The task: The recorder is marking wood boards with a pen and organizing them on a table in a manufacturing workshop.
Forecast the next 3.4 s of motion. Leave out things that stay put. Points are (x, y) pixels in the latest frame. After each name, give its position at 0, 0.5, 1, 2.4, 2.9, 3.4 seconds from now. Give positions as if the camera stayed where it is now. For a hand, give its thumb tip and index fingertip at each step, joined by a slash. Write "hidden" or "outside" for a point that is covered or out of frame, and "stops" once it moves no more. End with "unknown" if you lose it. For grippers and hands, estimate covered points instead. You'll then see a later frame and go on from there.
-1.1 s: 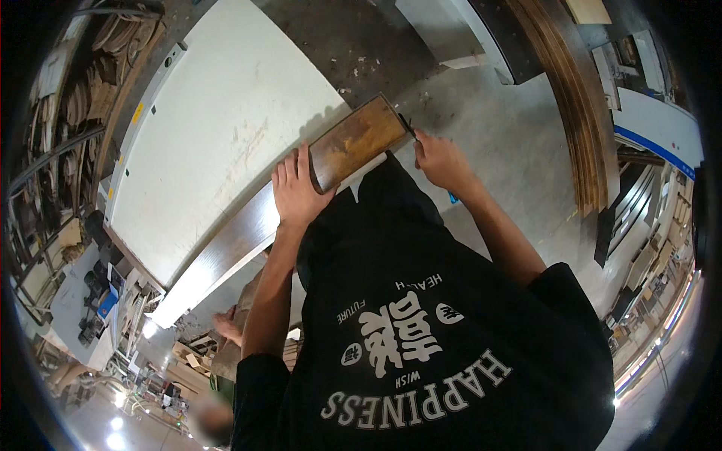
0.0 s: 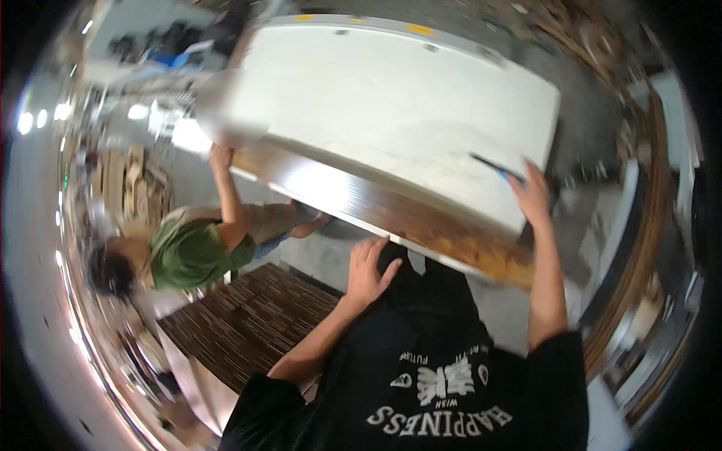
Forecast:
bundle of long brown wood boards: (361, 201) (346, 171) (331, 156) (350, 164) (227, 195) (176, 193)
left hand: (400, 262)/(388, 237) (360, 206)/(356, 206) (362, 183)/(358, 183) (291, 179)/(302, 175) (312, 226)/(312, 221) (313, 294)/(319, 292)
right hand: (520, 181)/(529, 165) (546, 267)/(562, 252) unknown

